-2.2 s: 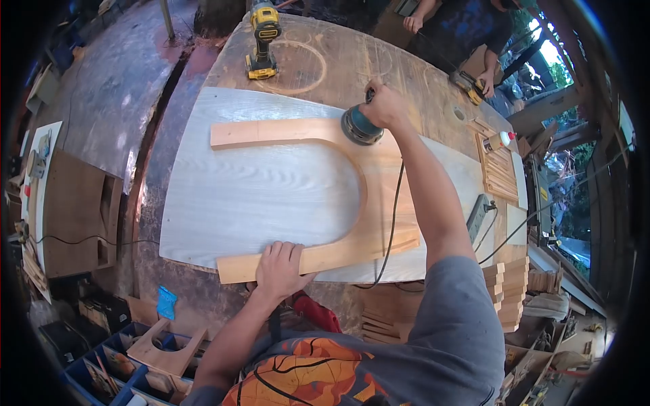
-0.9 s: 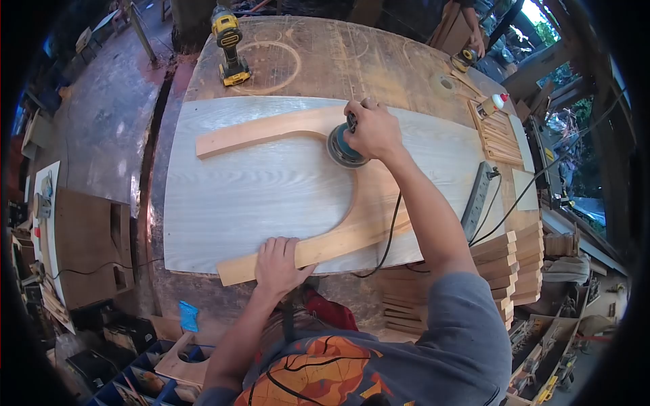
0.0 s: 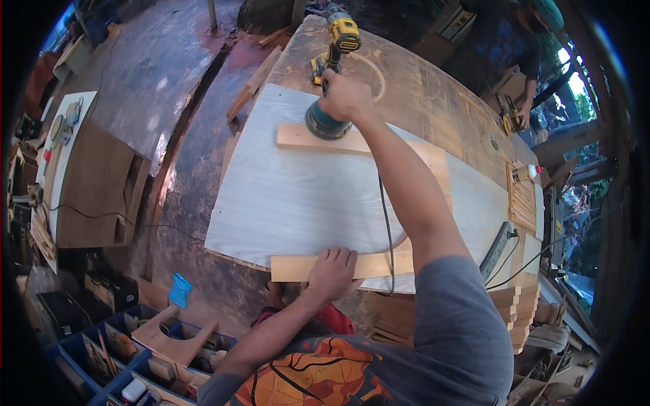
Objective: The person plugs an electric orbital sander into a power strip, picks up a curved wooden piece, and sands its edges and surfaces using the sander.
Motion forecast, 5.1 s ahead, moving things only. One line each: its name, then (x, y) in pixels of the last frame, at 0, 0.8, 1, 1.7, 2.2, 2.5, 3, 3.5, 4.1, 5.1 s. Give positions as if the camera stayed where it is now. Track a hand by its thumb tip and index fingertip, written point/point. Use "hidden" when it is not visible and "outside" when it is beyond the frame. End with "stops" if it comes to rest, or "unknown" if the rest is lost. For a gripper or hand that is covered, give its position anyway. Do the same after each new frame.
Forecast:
teal orbital sander: (328, 119) (328, 116) (334, 124) (391, 133) (379, 131) (402, 132) (308, 123) (283, 111) (341, 114) (345, 123)
U-shaped wooden piece: (435, 178) (435, 170) (437, 177) (424, 217) (423, 212) (429, 206) (434, 180) (426, 167) (417, 207) (441, 197)
right hand: (326, 98)/(326, 81) (327, 97)/(327, 81) (333, 105)/(337, 87) (397, 115)/(399, 104) (382, 116)/(385, 100) (407, 113)/(412, 103) (304, 105)/(307, 87) (277, 96)/(280, 78) (340, 97)/(344, 78) (347, 101)/(350, 85)

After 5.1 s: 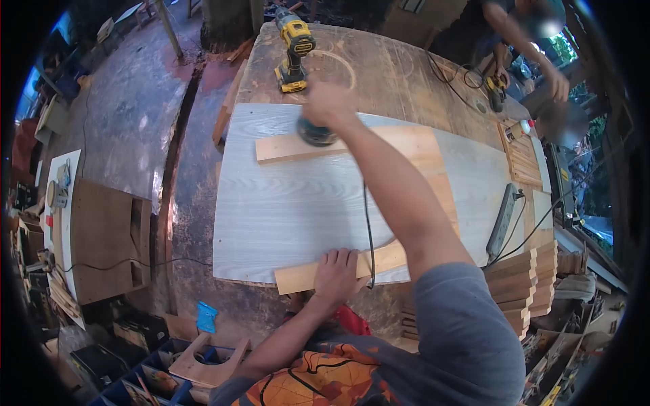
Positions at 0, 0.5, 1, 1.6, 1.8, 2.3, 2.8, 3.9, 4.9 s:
teal orbital sander: (317, 127) (320, 131) (300, 140) (260, 148) (280, 131) (386, 120) (425, 171) (478, 302) (497, 302)
U-shaped wooden piece: (433, 178) (427, 167) (406, 148) (413, 177) (427, 192) (423, 211) (432, 213) (486, 225) (517, 224)
left hand: (366, 275)/(356, 253) (365, 276)/(354, 251) (366, 276)/(354, 257) (364, 281)/(356, 259) (359, 279)/(352, 256) (364, 278)/(355, 256) (368, 282)/(361, 254) (503, 239)/(467, 197) (545, 227)/(506, 194)
right hand: (314, 105)/(313, 87) (316, 110)/(321, 93) (296, 121)/(300, 105) (254, 129)/(255, 113) (274, 111)/(278, 92) (385, 102)/(388, 90) (430, 160)/(428, 140) (478, 310)/(491, 294) (496, 311)/(510, 296)

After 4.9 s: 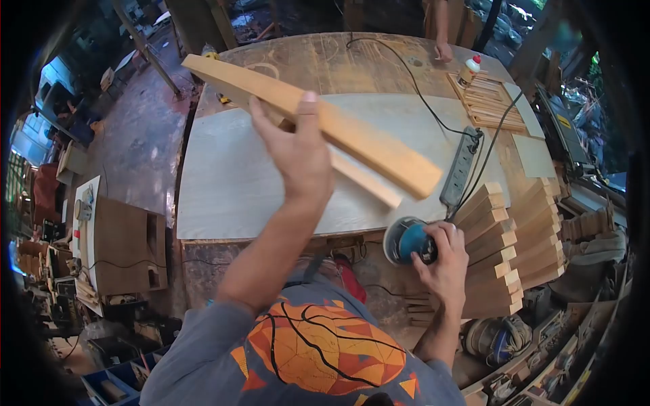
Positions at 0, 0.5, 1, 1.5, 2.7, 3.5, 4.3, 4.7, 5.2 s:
teal orbital sander: (410, 242) (404, 234) (394, 210) (342, 169) (291, 176) (277, 174) (280, 178) (271, 179) (344, 162)
U-shaped wooden piece: (274, 110) (269, 77) (249, 117) (175, 176) (181, 190) (182, 187) (180, 186) (180, 179) (176, 174)
left hand: (309, 95)/(271, 94) (304, 89)/(263, 36) (306, 80)/(275, 67) (218, 140)/(196, 117) (210, 142)/(201, 115) (213, 143)/(206, 114) (212, 143)/(202, 114) (214, 138)/(204, 108) (214, 137)/(200, 112)
right hand: (418, 257)/(428, 231) (409, 246)/(419, 220) (400, 223)/(408, 197) (347, 162)/(347, 135) (286, 159)/(295, 140) (274, 158)/(283, 137) (278, 160)/(286, 141) (267, 163)/(275, 141) (343, 140)/(355, 120)

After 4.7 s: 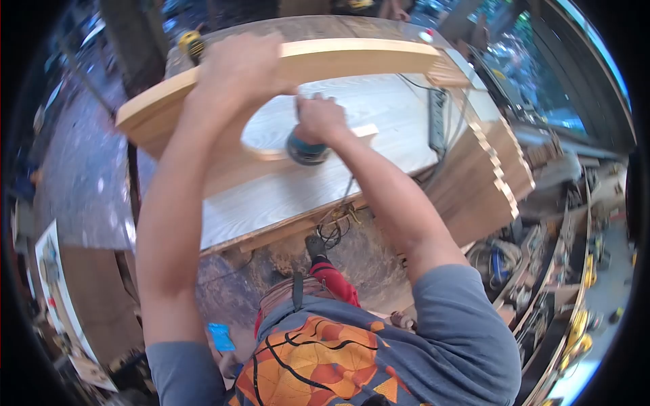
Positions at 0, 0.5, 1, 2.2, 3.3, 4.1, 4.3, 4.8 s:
teal orbital sander: (308, 144) (365, 121) (377, 123) (309, 144) (279, 144) (286, 152) (270, 147) (265, 148)
right hand: (304, 128)/(304, 106) (364, 101)/(367, 84) (379, 104)/(383, 91) (304, 132)/(301, 114) (281, 134)/(277, 114) (282, 139)/(276, 118) (279, 135)/(276, 113) (278, 134)/(276, 113)

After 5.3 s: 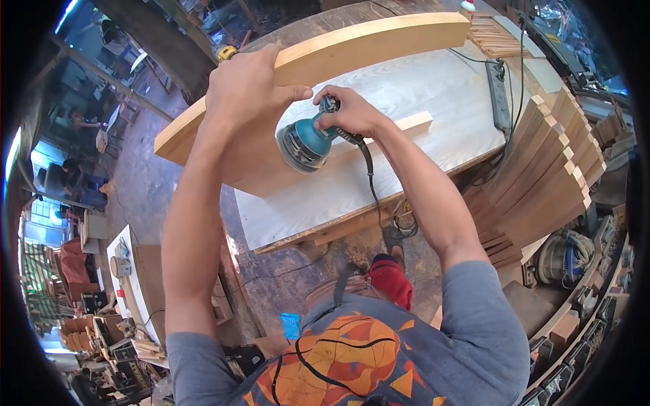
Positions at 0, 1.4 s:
teal orbital sander: (308, 141) (321, 145)
U-shaped wooden piece: (255, 150) (249, 163)

